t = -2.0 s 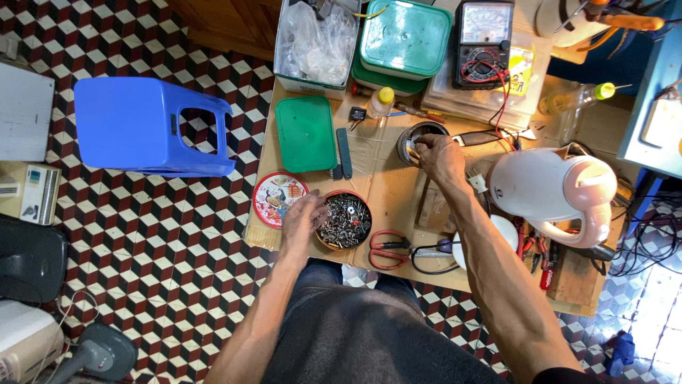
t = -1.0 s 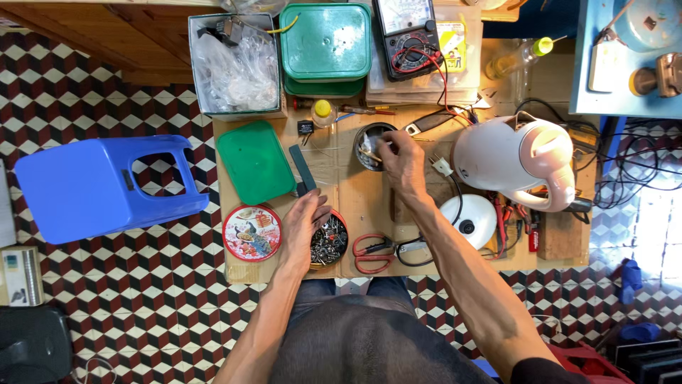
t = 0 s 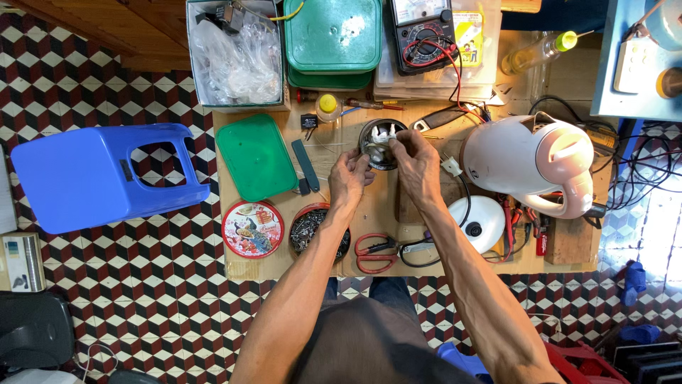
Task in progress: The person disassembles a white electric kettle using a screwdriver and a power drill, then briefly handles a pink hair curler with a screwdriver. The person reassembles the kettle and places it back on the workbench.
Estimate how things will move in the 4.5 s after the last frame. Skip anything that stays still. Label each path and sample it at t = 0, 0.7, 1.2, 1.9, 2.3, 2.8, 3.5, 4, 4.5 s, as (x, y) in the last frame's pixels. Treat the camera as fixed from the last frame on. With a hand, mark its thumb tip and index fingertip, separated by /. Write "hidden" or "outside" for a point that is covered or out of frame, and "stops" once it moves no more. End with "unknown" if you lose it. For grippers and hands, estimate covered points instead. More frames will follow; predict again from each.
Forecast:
crumpled white tissue: (384, 138) (399, 176) (446, 174) (461, 202) (444, 228) (453, 199) (372, 209) (405, 188) (409, 237)
left hand: (368, 155)/(361, 150) (325, 137)/(378, 116) (385, 224)/(415, 142) (384, 284)/(401, 173) (356, 282)/(402, 165) (435, 273)/(435, 200) (367, 219)/(359, 189) (404, 193)/(396, 179) (414, 240)/(404, 229)
right hand: (395, 142)/(394, 141) (402, 182)/(411, 177) (446, 184)/(451, 179) (461, 215)/(459, 199) (445, 241)/(449, 224) (456, 208)/(453, 196) (474, 202)/(414, 189) (498, 203)/(414, 190) (425, 217)/(399, 207)

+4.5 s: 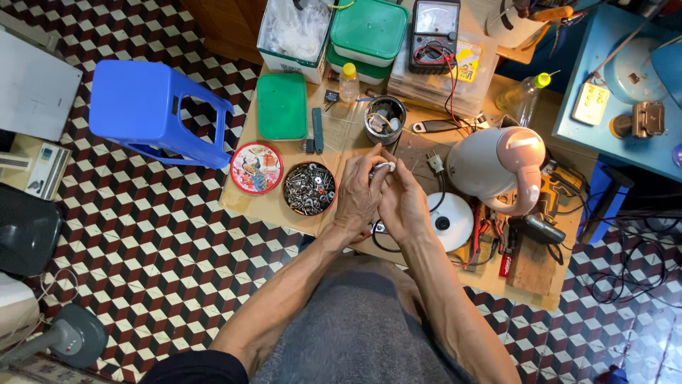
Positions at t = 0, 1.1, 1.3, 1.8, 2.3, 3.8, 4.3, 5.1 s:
round white kettle base with cord: (447, 222) (447, 222) (447, 222) (447, 222) (447, 222) (425, 203) (409, 175) (409, 175)
crumpled white tissue: (384, 167) (367, 166) (375, 162) (369, 164) (379, 101) hidden hidden hidden
left hand: (387, 169)/(382, 161) (353, 135)/(378, 137) (359, 157)/(377, 154) (362, 164)/(368, 156) (378, 102)/(376, 98) (362, 209)/(359, 203) (346, 192)/(336, 164) (399, 217)/(387, 195)
right hand: (402, 165)/(384, 156) (363, 170)/(371, 170) (373, 169)/(379, 169) (369, 181)/(369, 169) (400, 249)/(406, 244) (426, 224)/(424, 228) (466, 231)/(471, 224) (504, 205)/(512, 199)

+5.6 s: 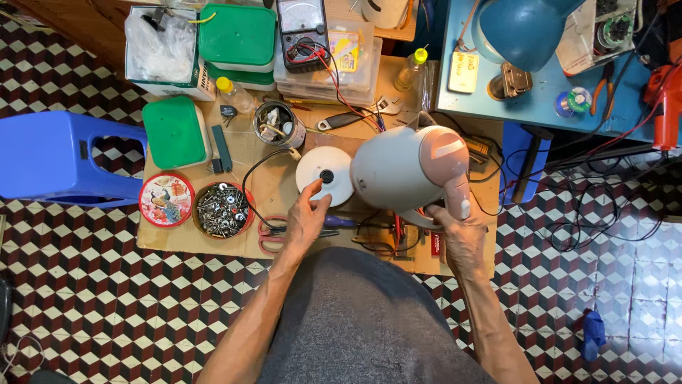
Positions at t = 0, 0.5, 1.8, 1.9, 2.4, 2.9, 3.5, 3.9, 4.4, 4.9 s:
white and pink electric kettle: (410, 169) (380, 177) (354, 209) (350, 211) (350, 208) (355, 213) (348, 212) stops
left hand: (328, 197)/(318, 180) (341, 203)/(333, 186) (342, 197)/(329, 175) (341, 196)/(328, 174) (345, 197)/(331, 174) (336, 192)/(335, 178) (324, 185)/(328, 174) (324, 188)/(331, 177) (311, 184)/(331, 175) (315, 189)/(327, 182)
right hand: (431, 208)/(434, 194) (395, 224)/(407, 216) (366, 217)/(369, 226) (372, 215)/(366, 227) (378, 211)/(375, 223) (386, 211)/(380, 223) (373, 217)/(368, 224) (377, 208)/(376, 221) (368, 221)/(365, 226) (370, 222)/(368, 228)

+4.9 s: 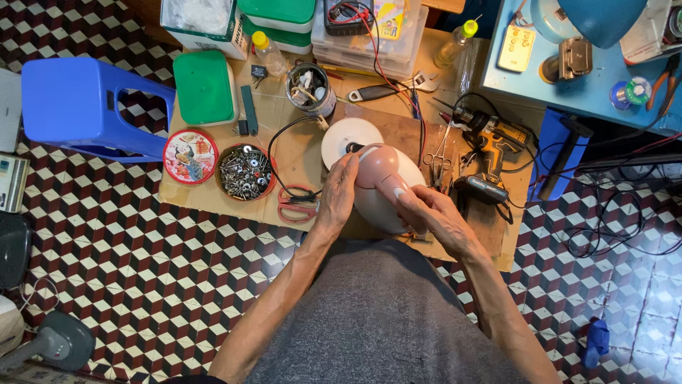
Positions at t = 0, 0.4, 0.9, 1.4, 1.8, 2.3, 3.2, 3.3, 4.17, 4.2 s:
white and pink electric kettle: (385, 185) (386, 180) (409, 174) (429, 162) (426, 164) (417, 148) (371, 114) (378, 119) (352, 143) (353, 141)
round white kettle base with cord: (351, 143) (351, 143) (351, 143) (351, 143) (351, 143) (351, 143) (320, 147) (315, 149) (296, 143) (296, 143)
left hand: (351, 157)/(360, 152) (355, 156)/(355, 147) (413, 194)/(402, 162) (454, 256)/(477, 245) (418, 145)/(415, 94) (367, 150)/(366, 142) (298, 154)/(300, 158) (291, 159)/(293, 160) (311, 121)/(320, 118) (315, 119)/(324, 115)
right hand: (405, 196)/(398, 204) (395, 215)/(403, 198) (415, 223)/(425, 208) (451, 224)/(459, 201) (431, 216)/(442, 206) (437, 196)/(448, 189) (406, 156)/(415, 151) (421, 152)/(426, 147) (413, 171)/(403, 171) (411, 172)/(402, 172)

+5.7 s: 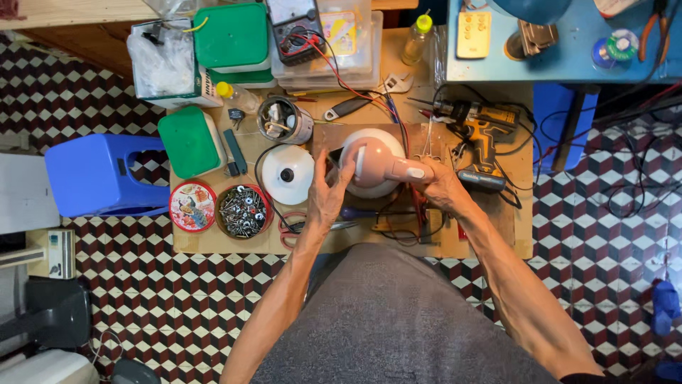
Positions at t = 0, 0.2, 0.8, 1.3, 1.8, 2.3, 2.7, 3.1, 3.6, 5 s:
white and pink electric kettle: (373, 163) (376, 161) (390, 166) (380, 175) (339, 179) (339, 179) (335, 172) (346, 169) (376, 167) (337, 162)
left hand: (351, 168)/(326, 147) (353, 162)/(333, 141) (385, 183)/(387, 139) (387, 186)/(393, 158) (341, 196)/(339, 149) (320, 209)/(307, 173) (363, 192)/(346, 140) (366, 188)/(352, 140) (383, 185)/(362, 137) (375, 195)/(341, 148)
right hand: (409, 179)/(406, 168) (411, 180)/(411, 174) (413, 176)/(414, 163) (462, 229)/(465, 224) (392, 250)/(398, 245) (364, 246)/(371, 241) (375, 235)/(384, 229) (384, 184)/(393, 167) (408, 177)/(409, 163) outside

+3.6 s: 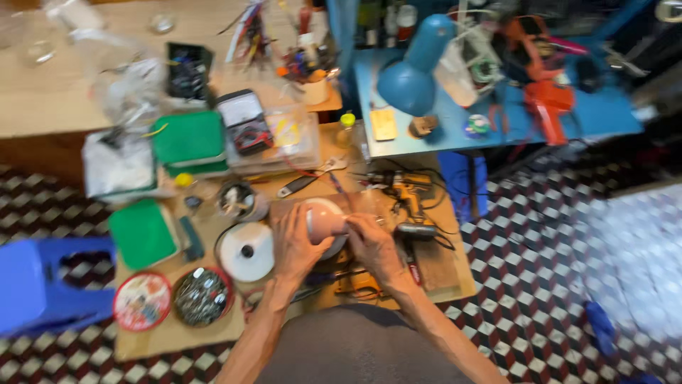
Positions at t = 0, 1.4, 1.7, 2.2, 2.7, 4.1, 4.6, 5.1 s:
white and pink electric kettle: (323, 224) (288, 226) (292, 229) (300, 221) (300, 227) (293, 226) stops
knife with wooden handle: hidden (319, 49) (318, 54) (364, 189) (349, 224) (347, 221) (342, 218) (332, 225)
left hand: (329, 240)/(304, 202) (323, 251)/(287, 215) (322, 254)/(288, 218) (316, 244)/(283, 204) (310, 246)/(290, 202) (313, 243)/(283, 204) (314, 242)/(283, 202) (308, 242)/(287, 201)
right hand: (349, 230)/(348, 218) (319, 81)/(319, 72) (337, 60)/(342, 56) (365, 215)/(360, 204) (362, 230)/(351, 223) (357, 223)/(353, 218) (355, 220)/(348, 219) (358, 234)/(354, 225)

